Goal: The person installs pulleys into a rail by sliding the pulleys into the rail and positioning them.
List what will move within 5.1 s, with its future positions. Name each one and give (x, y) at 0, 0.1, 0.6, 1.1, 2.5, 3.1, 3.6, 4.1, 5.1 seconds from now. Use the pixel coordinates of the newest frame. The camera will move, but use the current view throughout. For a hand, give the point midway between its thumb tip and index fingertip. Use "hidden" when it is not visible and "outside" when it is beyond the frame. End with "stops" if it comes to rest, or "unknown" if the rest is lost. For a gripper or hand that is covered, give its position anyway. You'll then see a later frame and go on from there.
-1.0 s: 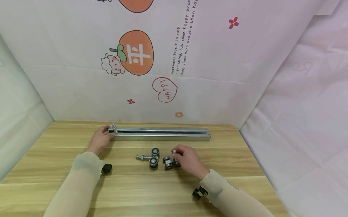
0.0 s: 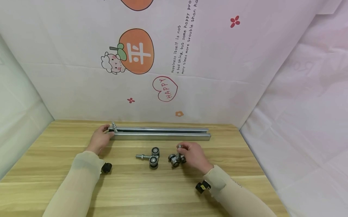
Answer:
metal roller pulley with bolt: (177, 159) (178, 158) (183, 156) (190, 153) (211, 146) (217, 143) (219, 140) (220, 137) (214, 134)
right hand: (181, 148) (182, 147) (186, 144) (194, 143) (218, 138) (225, 135) (227, 132) (228, 128) (222, 127)

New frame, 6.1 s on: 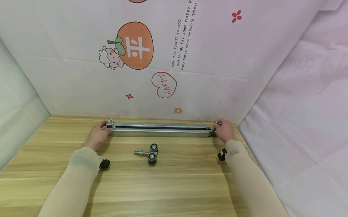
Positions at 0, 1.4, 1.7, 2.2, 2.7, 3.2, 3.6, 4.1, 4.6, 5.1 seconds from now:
metal roller pulley with bolt: (213, 131) (207, 128) (207, 128) (204, 127) (197, 127) (189, 126) (182, 126) (174, 126) (167, 125) (162, 125)
right hand: (218, 124) (210, 124) (210, 124) (208, 124) (201, 124) (192, 124) (185, 123) (176, 123) (169, 123) (164, 123)

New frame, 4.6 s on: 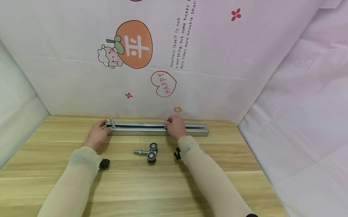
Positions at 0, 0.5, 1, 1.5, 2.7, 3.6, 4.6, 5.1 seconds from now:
metal roller pulley with bolt: (151, 153) (151, 153) (151, 153) (151, 153) (151, 153) (150, 157) (158, 156) (160, 155)
right hand: (168, 122) (164, 122) (162, 122) (163, 120) (139, 142) (144, 152) (154, 146) (160, 147)

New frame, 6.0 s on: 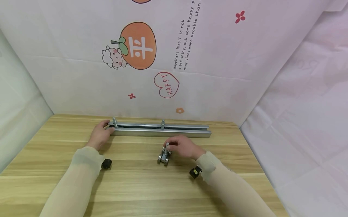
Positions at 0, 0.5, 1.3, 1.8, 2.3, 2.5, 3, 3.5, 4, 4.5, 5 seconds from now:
metal roller pulley with bolt: (165, 156) (168, 155) (170, 153) (178, 153) (188, 150) (193, 148) (201, 144) (209, 142) (216, 139) (221, 136) (217, 133)
right hand: (168, 146) (172, 146) (174, 146) (183, 144) (194, 142) (199, 140) (208, 137) (216, 134) (224, 131) (229, 129) (225, 125)

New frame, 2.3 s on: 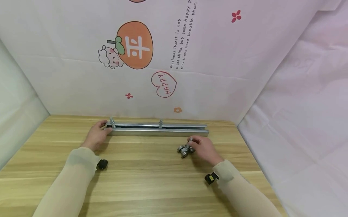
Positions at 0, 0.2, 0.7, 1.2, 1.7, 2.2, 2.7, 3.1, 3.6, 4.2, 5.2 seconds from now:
metal roller pulley with bolt: (186, 149) (190, 148) (199, 144) (206, 141) (214, 138) (218, 135) (215, 132) (212, 131) (212, 131) (207, 128) (205, 128)
right hand: (192, 141) (196, 139) (206, 136) (214, 133) (222, 130) (226, 127) (223, 124) (218, 124) (217, 124) (209, 124) (208, 124)

